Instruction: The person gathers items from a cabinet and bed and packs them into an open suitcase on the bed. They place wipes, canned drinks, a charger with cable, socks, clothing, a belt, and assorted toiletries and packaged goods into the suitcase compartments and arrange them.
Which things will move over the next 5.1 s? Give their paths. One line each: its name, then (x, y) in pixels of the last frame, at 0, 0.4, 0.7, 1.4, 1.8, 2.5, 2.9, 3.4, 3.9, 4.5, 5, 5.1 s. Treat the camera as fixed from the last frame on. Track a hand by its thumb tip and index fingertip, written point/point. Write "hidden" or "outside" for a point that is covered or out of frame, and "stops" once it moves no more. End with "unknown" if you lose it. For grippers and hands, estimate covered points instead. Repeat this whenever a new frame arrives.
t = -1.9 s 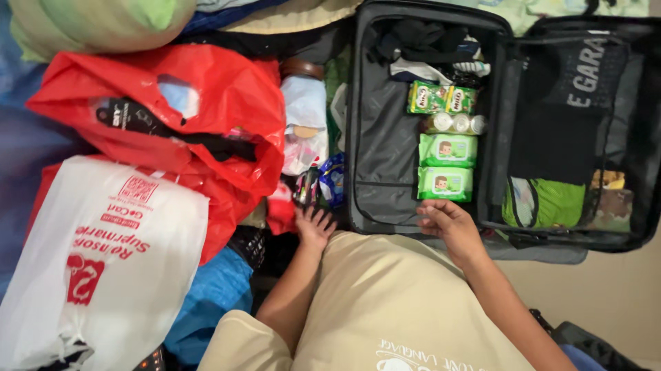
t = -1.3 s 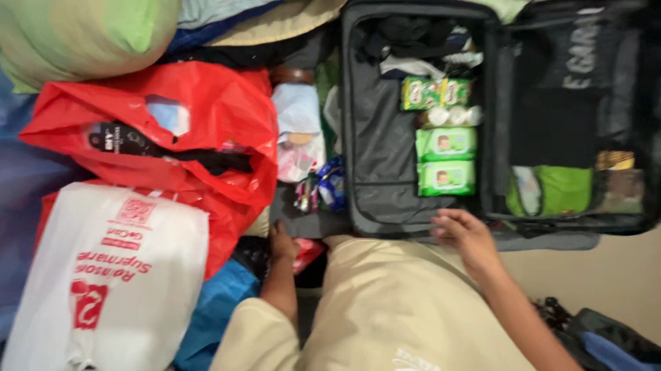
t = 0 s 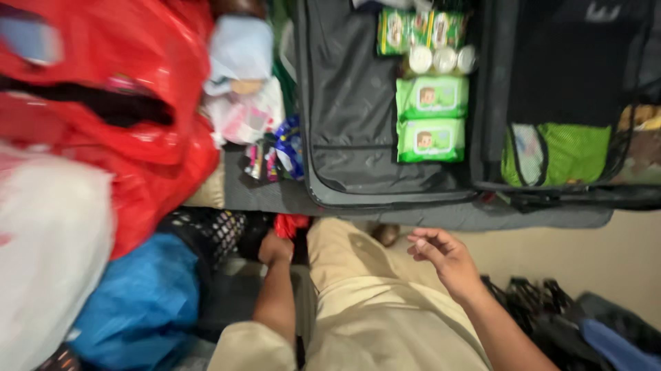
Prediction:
small folded red Robinsons bag: (290, 225) (249, 221) (233, 169) (311, 166) (375, 146) (405, 175) (444, 159) (446, 150) (438, 155) stops
black Kotex pack: (262, 160) (262, 160) (262, 160) (262, 160) (262, 160) (262, 160) (262, 160) (262, 160) (259, 147) (254, 152) (347, 131) (357, 128)
left hand: (287, 239)/(277, 235) (233, 243)/(223, 234) (219, 194)/(207, 177) (255, 150)/(273, 139) (370, 188)/(375, 141) (404, 188)/(401, 149) (439, 177)/(450, 142) (438, 178)/(445, 141) (275, 149)/(242, 142) (255, 165)/(238, 148) (325, 132)/(328, 122) (342, 129)/(337, 118)
right hand: (422, 241)/(415, 233) (413, 232)/(401, 218) (398, 208)/(389, 196) (379, 160)/(391, 133) (389, 148)/(374, 136) (429, 174)/(420, 169) (456, 191)/(459, 179) (443, 185)/(443, 171) (417, 177)/(422, 161) (367, 187)/(370, 168) (393, 159)/(388, 147) (406, 166)/(403, 157)

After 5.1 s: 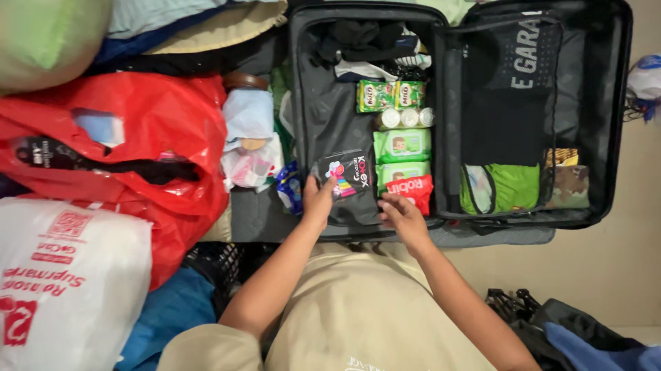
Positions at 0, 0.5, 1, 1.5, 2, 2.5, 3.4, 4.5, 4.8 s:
black Kotex pack: (345, 176) (354, 158) (412, 148) (418, 145) stops
light blue wrapped package: (249, 117) (249, 117) (249, 117) (249, 117) (249, 117) (250, 114) (351, 184) (324, 75) (332, 69)
left hand: (333, 177)/(328, 167) (343, 156)/(334, 152) (402, 151)/(394, 153) (386, 156)/(372, 147) (241, 144)/(246, 151) (242, 128)/(245, 128) (303, 191)/(325, 192) (323, 97)/(309, 87) (329, 87)/(314, 73)
right hand: (385, 205)/(383, 197) (436, 214)/(433, 207) (456, 211)/(450, 205) (438, 207)/(434, 202) (357, 200)/(354, 193) (375, 210)/(372, 203) (365, 188)/(366, 171) (335, 79)/(337, 74) (344, 73)/(345, 74)

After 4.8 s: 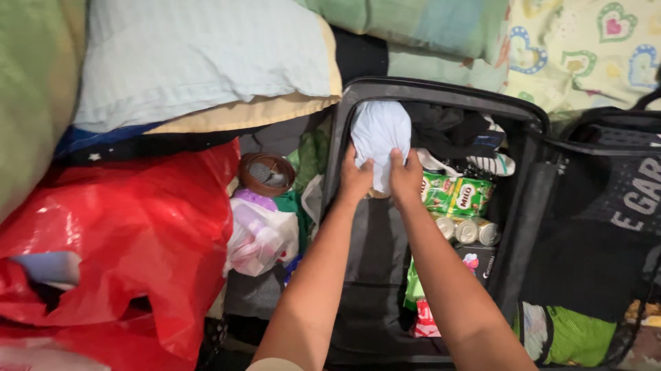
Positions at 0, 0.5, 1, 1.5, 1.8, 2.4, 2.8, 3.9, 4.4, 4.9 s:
coiled brown leather belt: (266, 173) (266, 173) (278, 170) (319, 285) (355, 334) (373, 261) (359, 204) stops
knotted white bag with pink contents: (260, 238) (260, 238) (260, 238) (260, 238) (260, 238) (260, 238) (260, 238) (260, 238) (264, 240) (255, 300)
left hand: (372, 160)/(357, 137) (340, 214)/(335, 203) (279, 167)/(246, 152) (307, 296)/(325, 278) (339, 342)/(357, 320) (358, 271)/(343, 244) (333, 270)/(331, 255) (249, 240)/(259, 234) (238, 243)/(248, 232) (236, 305)/(246, 278)
right hand: (395, 150)/(394, 147) (392, 198)/(408, 178) (390, 267)/(395, 248) (362, 312)/(391, 262) (366, 308)/(364, 282) (394, 248)/(394, 232) (374, 202)/(378, 192) (391, 292)/(401, 269) (388, 315)/(392, 294) (379, 318)/(378, 296)

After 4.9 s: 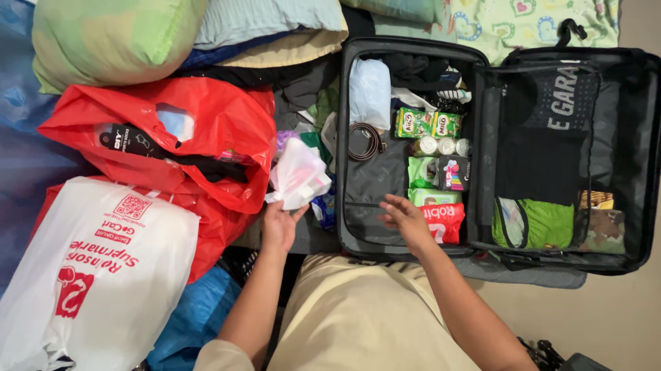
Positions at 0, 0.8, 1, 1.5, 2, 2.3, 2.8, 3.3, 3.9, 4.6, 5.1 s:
knotted white bag with pink contents: (299, 176) (397, 178) (396, 180) (389, 169) (394, 150) stops
folded white-red and purple bag bundle: (286, 139) (286, 139) (286, 139) (286, 139) (286, 139) (286, 139) (286, 139) (302, 160) (299, 153) (292, 181) (362, 176)
left hand: (280, 201)/(285, 187) (360, 185)/(357, 165) (383, 192)/(365, 167) (379, 184)/(365, 161) (382, 162)/(366, 137) (386, 163)/(367, 137) (308, 171)/(299, 169) (300, 177)/(291, 177) (296, 170)/(285, 165) (286, 194)/(282, 192) (360, 207)/(358, 199)
right hand: (388, 207)/(386, 197) (410, 195)/(418, 174) (404, 204)/(411, 182) (394, 192)/(400, 179) (394, 179)/(412, 158) (396, 171)/(412, 153) (403, 198)/(416, 181) (382, 209)/(387, 195) (390, 215)/(392, 205) (388, 210)/(388, 201) (374, 199)/(375, 186)

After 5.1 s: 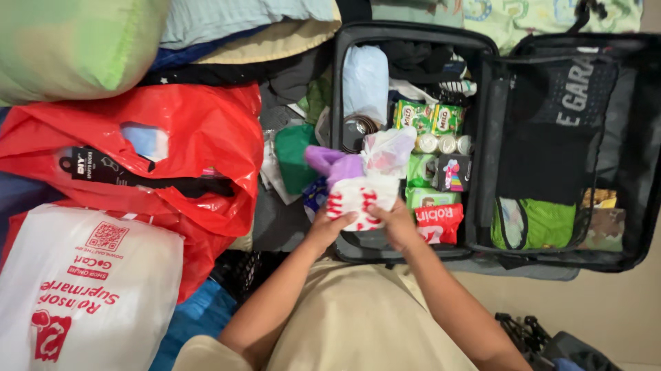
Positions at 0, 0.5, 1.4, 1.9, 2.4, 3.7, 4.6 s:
small folded red Robinsons bag: (439, 224) (439, 224) (441, 225) (379, 236) (376, 232) (394, 207) (394, 207)
folded white-red and purple bag bundle: (356, 194) (383, 217) (378, 218) (368, 203) (373, 203) hidden (373, 196)
folded green cloth bag: (295, 157) (295, 157) (295, 157) (295, 157) (295, 157) (393, 205) (381, 230)
left hand: (354, 216)/(352, 205) (374, 224)/(357, 190) (372, 215)/(376, 205) (373, 209)/(356, 194) (368, 203)/(361, 190) (381, 223)/(374, 211) (370, 233)/(378, 209)
right hand: (369, 209)/(370, 194) (396, 229)/(394, 214) (449, 233)/(452, 204) (385, 235)/(378, 200) (383, 235)/(381, 201) (401, 213)/(416, 180) (394, 247)/(386, 213)

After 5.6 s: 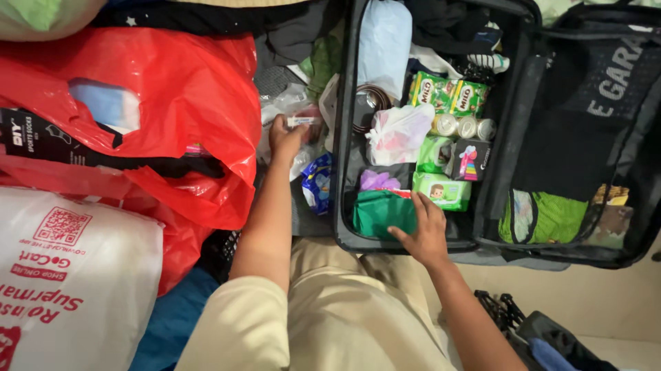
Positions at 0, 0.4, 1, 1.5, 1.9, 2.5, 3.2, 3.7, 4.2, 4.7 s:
clear packet with reddish contents: (297, 120) (329, 156) (414, 185) (451, 208) (419, 220) (430, 218) stops
white parcel with printed label: (299, 160) (299, 160) (299, 160) (299, 160) (299, 160) (286, 135) (290, 136) (403, 197) (398, 183) (373, 189)
left hand: (307, 126)/(295, 120) (313, 152)/(313, 135) (401, 174)/(405, 176) (389, 213)/(394, 202) (382, 210)/(389, 201) (271, 149)/(248, 144) (288, 153)/(273, 145) (375, 186)/(372, 177) (371, 200)/(373, 180) (321, 181)/(307, 177)
right hand: (391, 230)/(414, 191) (383, 200)/(400, 162) (413, 202)/(417, 180) (465, 212)/(463, 198) (420, 227)/(414, 213) (428, 221)/(426, 197) (402, 212)/(403, 190) (415, 195)/(431, 175) (371, 226)/(374, 180) (355, 220)/(357, 180)

